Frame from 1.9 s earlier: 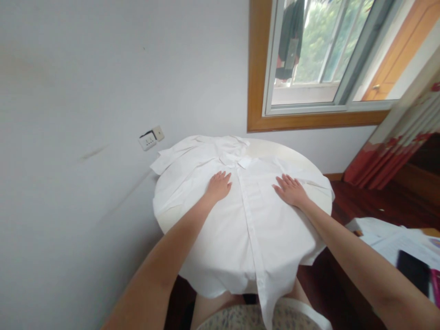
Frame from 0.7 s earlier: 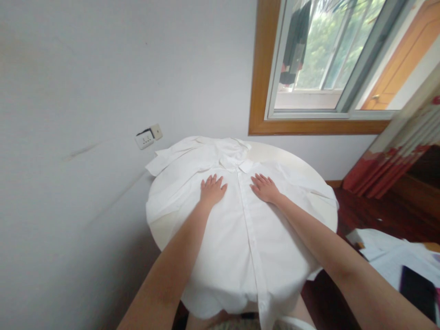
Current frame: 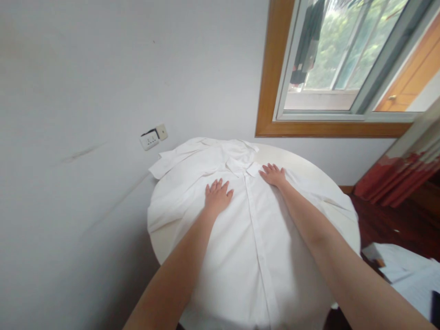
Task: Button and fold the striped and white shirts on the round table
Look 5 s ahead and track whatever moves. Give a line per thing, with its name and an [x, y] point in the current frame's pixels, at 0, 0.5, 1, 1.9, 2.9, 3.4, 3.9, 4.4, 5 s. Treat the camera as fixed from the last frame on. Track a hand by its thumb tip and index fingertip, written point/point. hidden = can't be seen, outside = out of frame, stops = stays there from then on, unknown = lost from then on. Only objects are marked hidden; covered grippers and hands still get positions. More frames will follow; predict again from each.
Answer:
white button-up shirt: [254, 231] [254, 232] [254, 235] [250, 236] [259, 242] [257, 235] [255, 239] [255, 242] [254, 244]
left hand: [231, 190]/[228, 182] [232, 190]/[228, 182] [226, 189]/[225, 180] [136, 222]/[131, 216] [265, 206]/[264, 220] [202, 175]/[202, 173] [195, 181]/[196, 187] [199, 182]/[199, 188] [197, 182]/[195, 186]
right hand: [260, 172]/[264, 166] [262, 175]/[264, 167] [275, 187]/[279, 180] unknown

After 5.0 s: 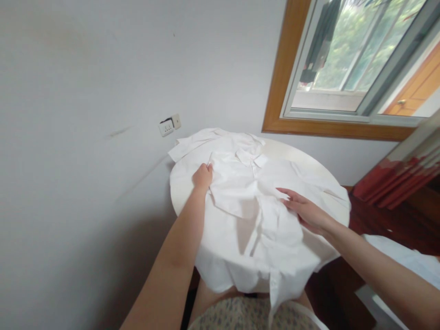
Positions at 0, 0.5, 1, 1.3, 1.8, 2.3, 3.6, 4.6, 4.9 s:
left hand: [211, 165]/[208, 170] [206, 162]/[208, 169] [214, 163]/[210, 171] [211, 174]/[207, 172] [205, 185]/[203, 182] [205, 186]/[198, 193] [227, 177]/[224, 168] [234, 183]/[232, 174] [229, 184]/[227, 175]
right hand: [280, 200]/[276, 191] [308, 211]/[312, 219] [321, 215]/[327, 222] [321, 218]/[325, 224] [310, 211]/[315, 215] [307, 208]/[312, 212] [250, 208]/[250, 194] [251, 207]/[250, 193] [260, 210]/[259, 196]

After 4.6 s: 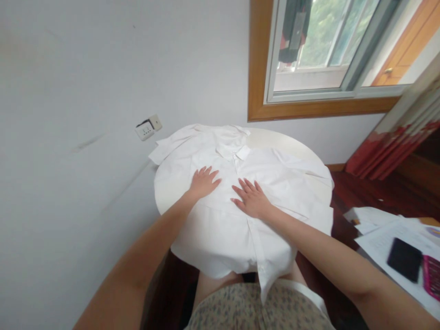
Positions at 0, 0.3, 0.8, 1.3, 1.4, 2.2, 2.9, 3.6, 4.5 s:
left hand: [218, 179]/[216, 169] [214, 180]/[211, 171] [214, 180]/[211, 171] [214, 180]/[211, 172] [214, 180]/[211, 172] [214, 180]/[211, 172] [213, 180]/[211, 172] [214, 180]/[211, 172] [197, 176]/[197, 184]
right hand: [234, 200]/[234, 187] [242, 202]/[242, 188] [293, 214]/[291, 199] [250, 217]/[248, 197] [244, 219]/[241, 201] [322, 182]/[316, 178] [331, 150]/[325, 152] [320, 128]/[319, 126] [276, 198]/[270, 194]

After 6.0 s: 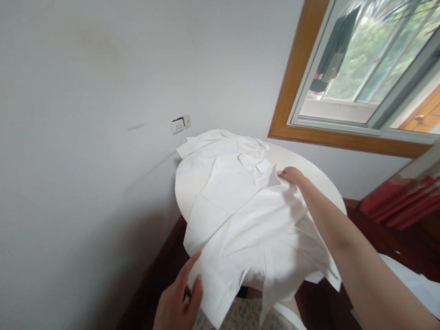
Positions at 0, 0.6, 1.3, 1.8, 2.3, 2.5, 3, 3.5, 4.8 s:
white button-up shirt: [253, 229] [249, 226] [252, 223] [250, 222] [253, 220] [255, 222] [258, 227] [258, 224] [250, 218]
left hand: [198, 278]/[198, 254] [198, 276]/[203, 255] [200, 273]/[203, 255] [200, 256]/[198, 242] [195, 247]/[195, 234] [197, 246]/[197, 236] [219, 267]/[223, 256] [240, 237]/[243, 222] [236, 239]/[242, 222]

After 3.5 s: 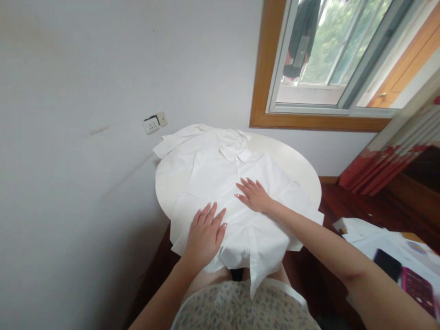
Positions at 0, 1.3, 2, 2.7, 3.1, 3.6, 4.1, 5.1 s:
white button-up shirt: [241, 211] [235, 207] [237, 206] [237, 206] [235, 203] [236, 204] [242, 205] [244, 220]
left hand: [224, 226]/[226, 211] [220, 229]/[225, 212] [212, 213]/[218, 204] [212, 152]/[208, 145] [210, 152]/[208, 150] [212, 153]/[210, 152] [207, 150]/[201, 149] [194, 190]/[200, 186]
right hand: [239, 196]/[238, 185] [252, 163]/[257, 158] [255, 159]/[259, 155] [265, 156]/[268, 154] [264, 156]/[267, 155] [263, 154]/[264, 151] [285, 149]/[286, 149] [301, 187]/[300, 189]

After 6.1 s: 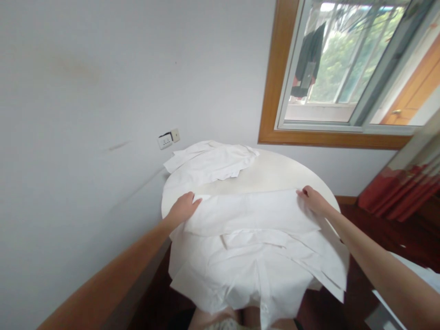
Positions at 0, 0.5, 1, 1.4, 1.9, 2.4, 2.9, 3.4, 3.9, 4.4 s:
white button-up shirt: [254, 247] [253, 221] [252, 223] [252, 217] [256, 216] [255, 217] [255, 220] [251, 223] [252, 228] [253, 223]
left hand: [201, 198]/[194, 201] [210, 164]/[205, 160] [230, 188]/[230, 182] [246, 187]/[247, 182] [246, 198]/[242, 186] [244, 199]/[240, 188] [247, 194]/[239, 189] [246, 181]/[244, 175] [230, 175]/[223, 168] [217, 192]/[221, 183]
right hand: [299, 190]/[302, 195] [298, 163]/[301, 164] [269, 185]/[270, 180] [261, 186]/[261, 180] unknown

